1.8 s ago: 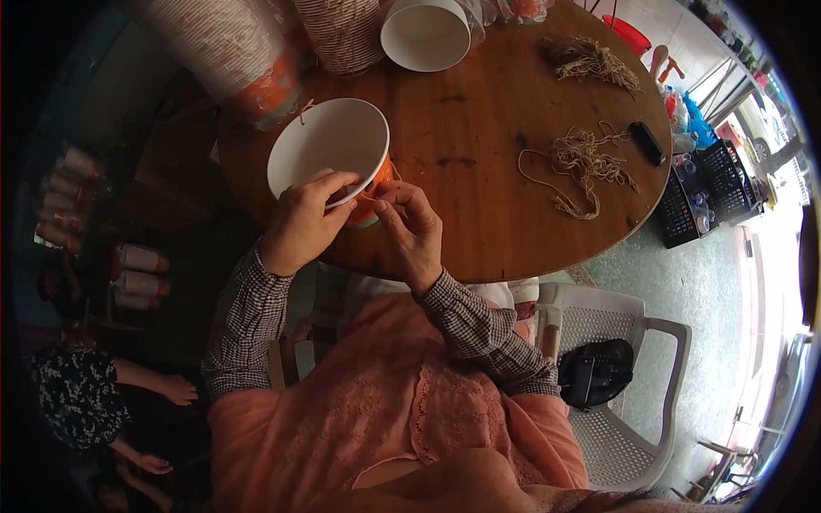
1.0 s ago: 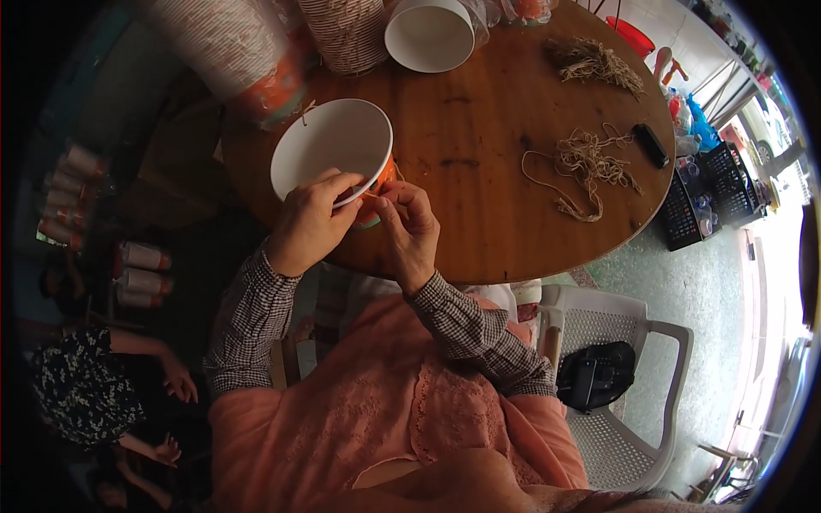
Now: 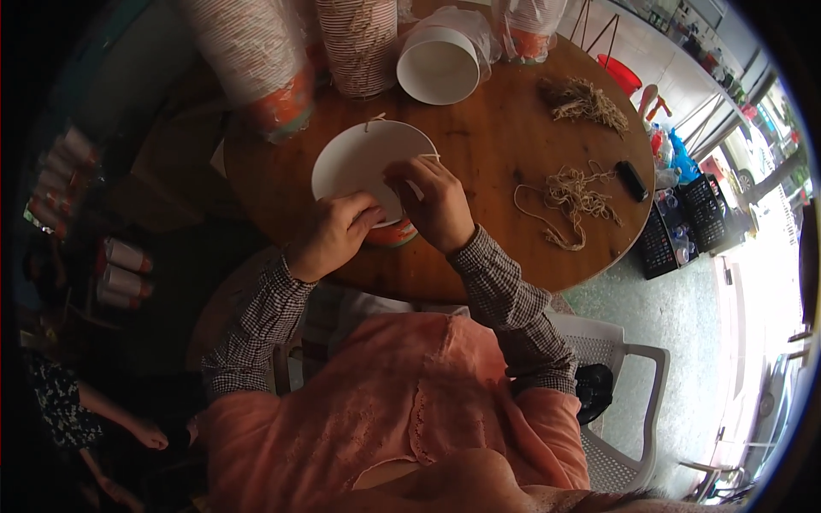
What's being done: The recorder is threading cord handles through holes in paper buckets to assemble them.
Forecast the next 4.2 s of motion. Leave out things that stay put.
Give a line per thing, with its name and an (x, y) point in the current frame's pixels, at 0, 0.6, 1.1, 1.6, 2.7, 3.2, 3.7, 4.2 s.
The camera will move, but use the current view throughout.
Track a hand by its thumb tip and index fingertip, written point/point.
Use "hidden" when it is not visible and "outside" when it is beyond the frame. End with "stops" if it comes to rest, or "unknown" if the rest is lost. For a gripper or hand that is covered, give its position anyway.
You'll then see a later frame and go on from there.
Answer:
orange paper bucket: (375, 177) (376, 176) (377, 169) (375, 171) (397, 172) (403, 175) (422, 180) (418, 178)
length of twine cord: (426, 158) (418, 167) (411, 166) (399, 180) (417, 196) (431, 198) (413, 183) (413, 188)
left hand: (381, 211)/(376, 208) (382, 218)/(378, 217) (377, 187)/(378, 173) (391, 203)/(387, 182) (409, 203)/(410, 206) (408, 205)/(406, 201) (405, 174)/(406, 177) (407, 187)/(415, 185)
right hand: (400, 182)/(395, 170) (401, 190)/(399, 178) (390, 198)/(392, 184) (397, 183)/(400, 181) (427, 205)/(429, 186) (450, 186)/(453, 188) (430, 210)/(433, 202) (419, 185)/(421, 178)

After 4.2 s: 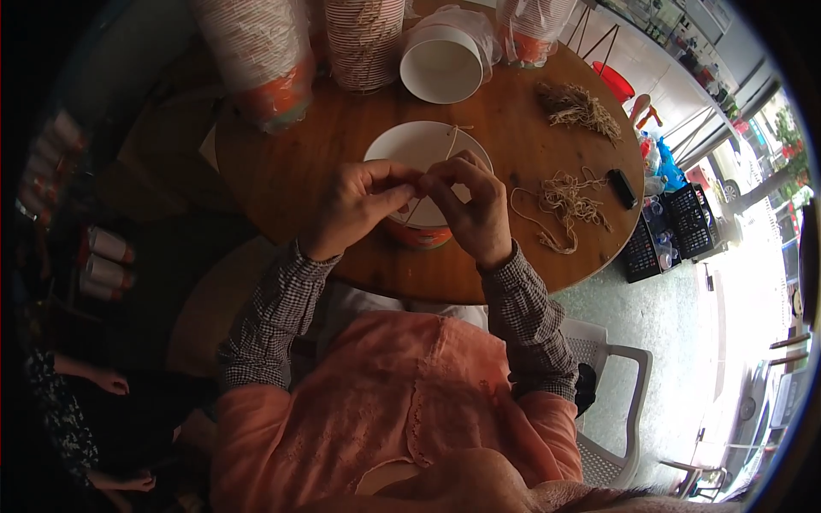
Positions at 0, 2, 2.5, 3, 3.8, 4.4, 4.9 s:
orange paper bucket: (427, 177) (421, 181) (424, 168) (436, 170) (434, 160) (433, 170) (431, 170)
right hand: (428, 184)/(430, 178) (420, 182)/(421, 181) (430, 181)/(432, 176) (434, 191)/(436, 183) (433, 182)/(435, 174) (452, 180)/(454, 164) (433, 194)/(437, 177)

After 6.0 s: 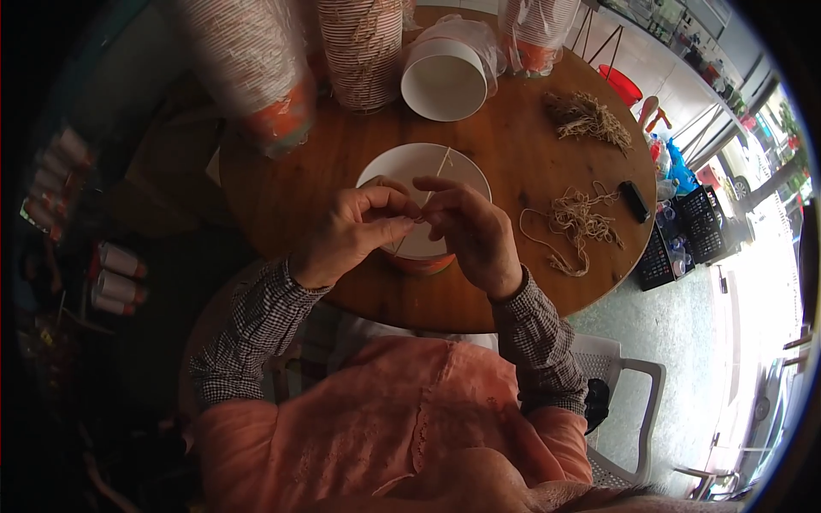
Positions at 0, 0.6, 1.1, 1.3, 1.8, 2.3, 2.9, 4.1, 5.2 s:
orange paper bucket: (425, 205) (426, 211) (430, 215) (435, 225) (450, 220) (454, 189) (470, 183) outside outside
tall stack of upside-down buckets with cord handles: (362, 51) (362, 51) (362, 51) (362, 51) (362, 51) (362, 51) (362, 51) (362, 51) (369, 17)
length of twine cord: (422, 213) (415, 217) (434, 221) (433, 233) (468, 230) (473, 236) (490, 203) hidden outside
left hand: (411, 221)/(420, 216) (388, 213)/(390, 205) (429, 232)/(424, 219) (427, 245)/(420, 238) (397, 250)/(396, 249) (393, 224)/(403, 210) (468, 193)/(460, 191) outside outside
right hand: (436, 217)/(433, 210) (442, 218)/(441, 210) (447, 221)/(451, 213) (447, 217)/(452, 204) (541, 205)/(542, 204) (481, 270)/(485, 238) (470, 286)/(470, 258) (465, 292)/(464, 275) (504, 222)/(498, 205)

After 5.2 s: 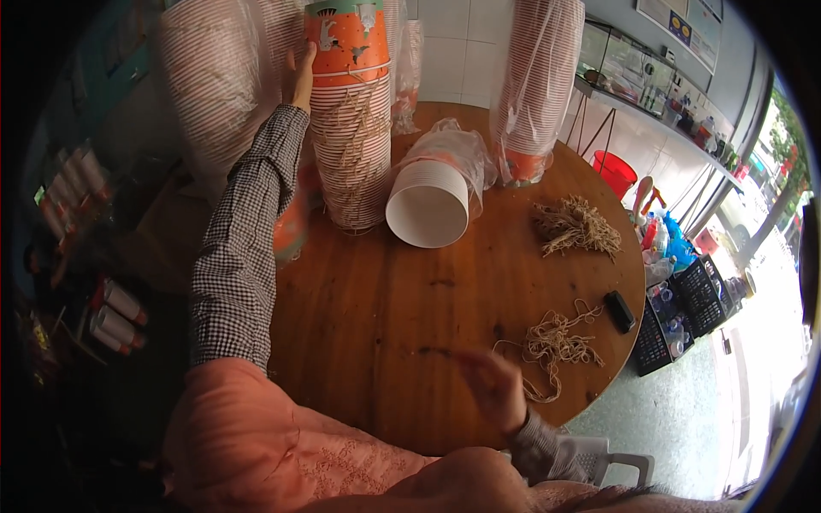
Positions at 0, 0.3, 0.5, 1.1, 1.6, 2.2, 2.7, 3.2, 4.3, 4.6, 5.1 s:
orange paper bucket: (348, 36) (346, 35) (345, 38) (334, 44) (338, 40) (336, 45) (334, 34) (336, 46) (323, 56) stops
tall stack of upside-down buckets with cord handles: (351, 147) (350, 146) (352, 148) (341, 151) (350, 151) (346, 154) (345, 154) (346, 152) (336, 153) (340, 163) (340, 163)
length of twine cord: (349, 69) (365, 67) (366, 70) (336, 88) (333, 83) (337, 77) (341, 71) hidden (302, 96) hidden hidden
left hand: (322, 41)/(299, 47) (306, 53)/(285, 54) (327, 68)/(316, 63) (289, 119)/(300, 119) (285, 62)/(290, 64) (314, 70)/(304, 65) (312, 56)/(299, 52) (324, 73)/(303, 63) (310, 100)/(307, 107) (342, 190)/(335, 178) (394, 240)/(387, 229)
right hand: (469, 367)/(463, 351) (415, 152)/(418, 135) (397, 105)/(395, 100) (354, 142)/(364, 135) (383, 66)/(392, 60) (367, 60)/(376, 54) (366, 39)/(372, 40) (372, 57)/(377, 50) (353, 157)/(352, 133) (375, 237)/(369, 213) (452, 249)/(459, 241)

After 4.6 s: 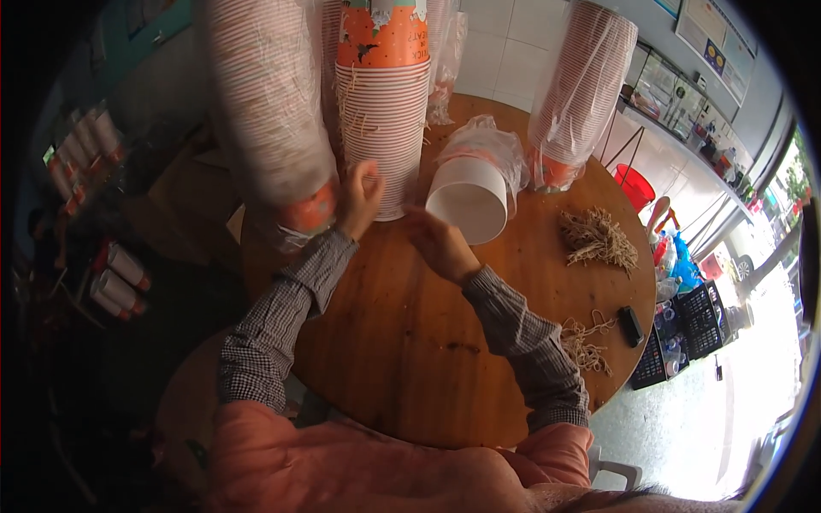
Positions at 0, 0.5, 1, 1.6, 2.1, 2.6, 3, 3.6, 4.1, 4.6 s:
orange paper bucket: (467, 209) (467, 209) (476, 208) (469, 253) (456, 270) (459, 282) stops
length of twine cord: hidden hidden hidden hidden (518, 351) (520, 349) (513, 310) (517, 342) stops
left hand: (387, 177)/(381, 164) (431, 232)/(423, 220) (440, 216)/(431, 215) (420, 250)/(414, 237) (405, 275)/(396, 264) (486, 346)/(486, 343) (477, 303)/(486, 317) (463, 312)/(464, 309) (451, 288)/(454, 305) (457, 306)/(455, 307)
right hand: (422, 229)/(418, 205) (487, 248)/(494, 240) (500, 235)/(506, 236) (494, 281)/(507, 253) (537, 370)/(541, 364) (542, 362)/(547, 356) (511, 310)/(505, 314) (470, 303)/(468, 303) (474, 311)/(475, 310) (466, 312)/(469, 311)

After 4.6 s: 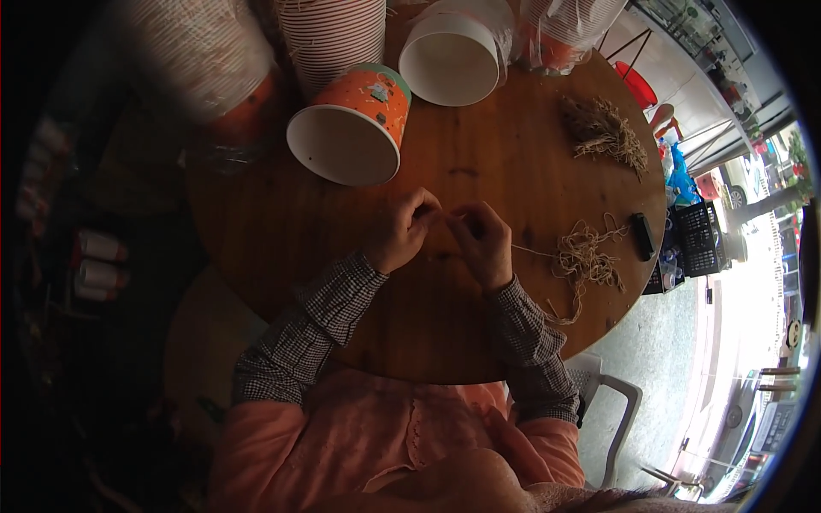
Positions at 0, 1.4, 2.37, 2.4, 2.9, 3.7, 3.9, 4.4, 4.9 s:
orange paper bucket: (349, 127) (451, 128) (444, 132) (443, 131) (446, 134) (425, 133) (414, 135) (398, 157) (352, 396)
length of twine cord: (516, 248) (510, 227) (504, 223) (504, 223) (505, 225) (506, 223) (503, 223) (492, 220) (508, 350)
left hand: (440, 210)/(437, 211) (411, 178)/(414, 168) (413, 171)/(415, 153) (414, 172)/(416, 154) (423, 181)/(426, 160) (431, 186)/(437, 179) (427, 185)/(433, 176) (427, 218)/(425, 212) (425, 367)/(428, 358)
right hand: (453, 217)/(457, 215) (460, 189)/(458, 183) (448, 190)/(454, 184) (449, 190)/(455, 184) (449, 192)/(458, 187) (447, 188)/(452, 182) (446, 188)/(448, 181) (436, 211)/(445, 204) (439, 362)/(455, 352)

